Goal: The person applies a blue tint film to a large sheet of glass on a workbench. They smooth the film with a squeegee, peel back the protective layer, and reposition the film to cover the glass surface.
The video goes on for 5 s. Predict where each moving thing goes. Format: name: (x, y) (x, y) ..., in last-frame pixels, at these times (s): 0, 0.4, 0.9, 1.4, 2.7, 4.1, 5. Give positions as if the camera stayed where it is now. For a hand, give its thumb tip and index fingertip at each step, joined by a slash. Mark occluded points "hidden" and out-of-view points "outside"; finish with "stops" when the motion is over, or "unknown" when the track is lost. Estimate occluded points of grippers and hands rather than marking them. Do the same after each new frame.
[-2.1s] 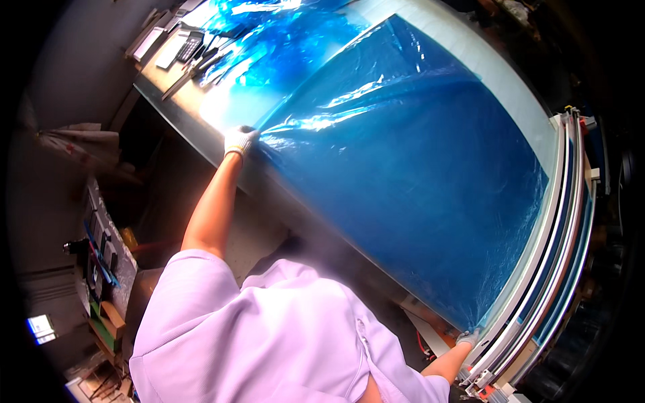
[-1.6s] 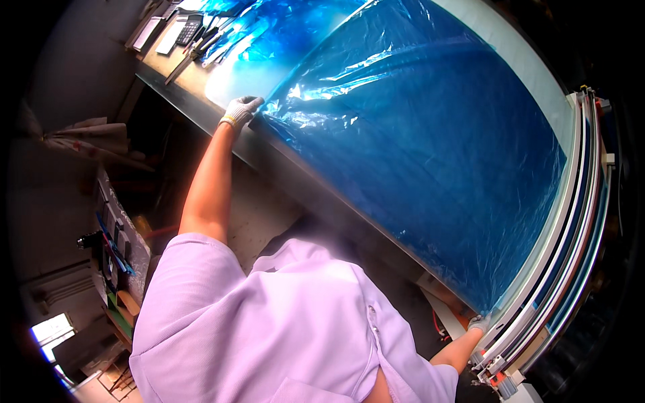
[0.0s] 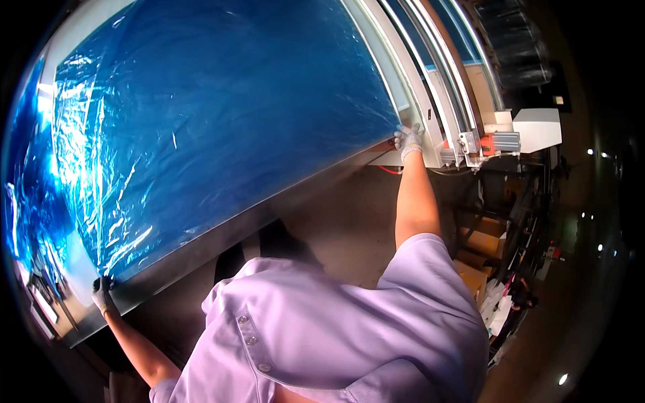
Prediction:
large sheet covered in blue film: (217, 101) (220, 101) (219, 101) (202, 89) (189, 84) (255, 121) (236, 49)
left hand: (101, 276)/(104, 277) (99, 275)/(101, 275) (100, 277)/(101, 277) (102, 275)/(103, 280) (86, 220)/(78, 227) unknown
right hand: (407, 121)/(397, 126) (391, 121)/(394, 123) (392, 124)/(395, 125) (401, 116)/(402, 120) (340, 182)/(343, 183) (329, 157)/(332, 164) (319, 15)/(317, 6)

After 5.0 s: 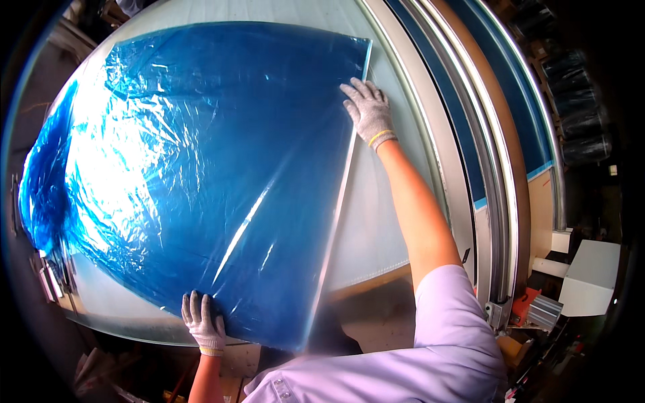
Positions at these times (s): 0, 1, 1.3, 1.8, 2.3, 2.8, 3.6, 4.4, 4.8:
large sheet covered in blue film: (222, 161) (165, 191) (151, 191) (165, 204) (160, 226) (166, 197) (155, 193) (173, 218) (153, 221)
left hand: (218, 315)/(205, 296) (218, 312)/(198, 297) (160, 290)/(145, 277) (126, 280)/(111, 268) (108, 259)/(97, 249) (106, 148)/(103, 134) (97, 147)/(90, 134) (104, 285)/(93, 275) (116, 337)/(118, 340)
right hand: (346, 103)/(346, 88) (354, 301)/(353, 295) (324, 320)/(323, 321) (423, 294)/(423, 295) (319, 260)/(331, 246) (234, 242)/(233, 223) (233, 241)/(231, 221) (239, 225)/(243, 208) (189, 253)/(191, 259)

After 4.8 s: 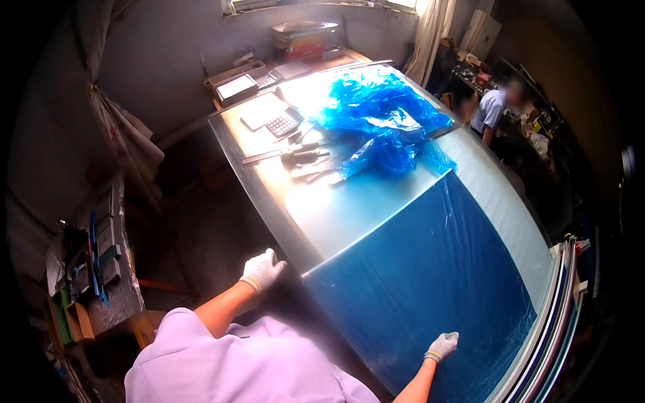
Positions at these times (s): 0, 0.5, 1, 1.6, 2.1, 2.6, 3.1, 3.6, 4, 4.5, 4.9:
large sheet covered in blue film: (433, 287) (433, 287) (433, 287) (433, 287) (433, 287) (433, 287) (433, 287) (433, 287) (440, 324) (445, 322) (434, 305)
left hand: (285, 262)/(273, 260) (259, 170)/(252, 173) (238, 134)/(229, 138) (236, 135)/(227, 137) (235, 135)/(227, 137) (235, 135)/(227, 139) (264, 163)/(259, 168) (304, 270)/(304, 277) (343, 241)/(343, 249) (334, 223)/(331, 221) (339, 223)/(336, 223)
right hand: (446, 334)/(446, 338) (339, 258)/(341, 263) (283, 251)/(299, 256) (277, 263)/(302, 262) (277, 262)/(302, 261) (275, 256)/(299, 257) (287, 260)/(293, 267) outside (372, 398)/(369, 399) outside outside

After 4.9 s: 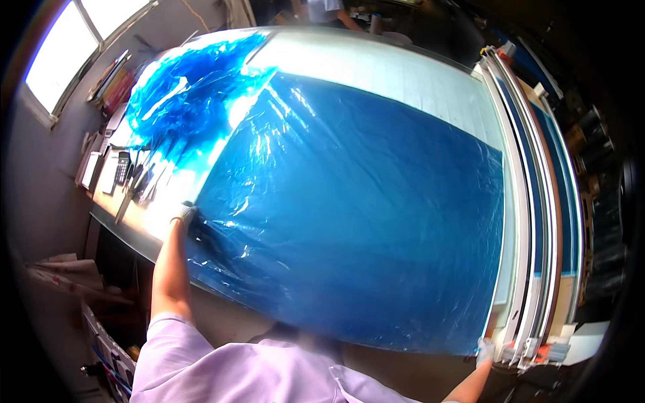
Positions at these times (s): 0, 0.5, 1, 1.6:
large sheet covered in blue film: (358, 212) (355, 210) (364, 214) (461, 210)
left hand: (197, 208)/(198, 209) (223, 140)/(208, 143) (217, 121)/(215, 129) (217, 70)/(229, 72)
right hand: (479, 340)/(480, 341) (505, 244)/(503, 244) (509, 231)/(509, 233) (556, 359)/(553, 356)

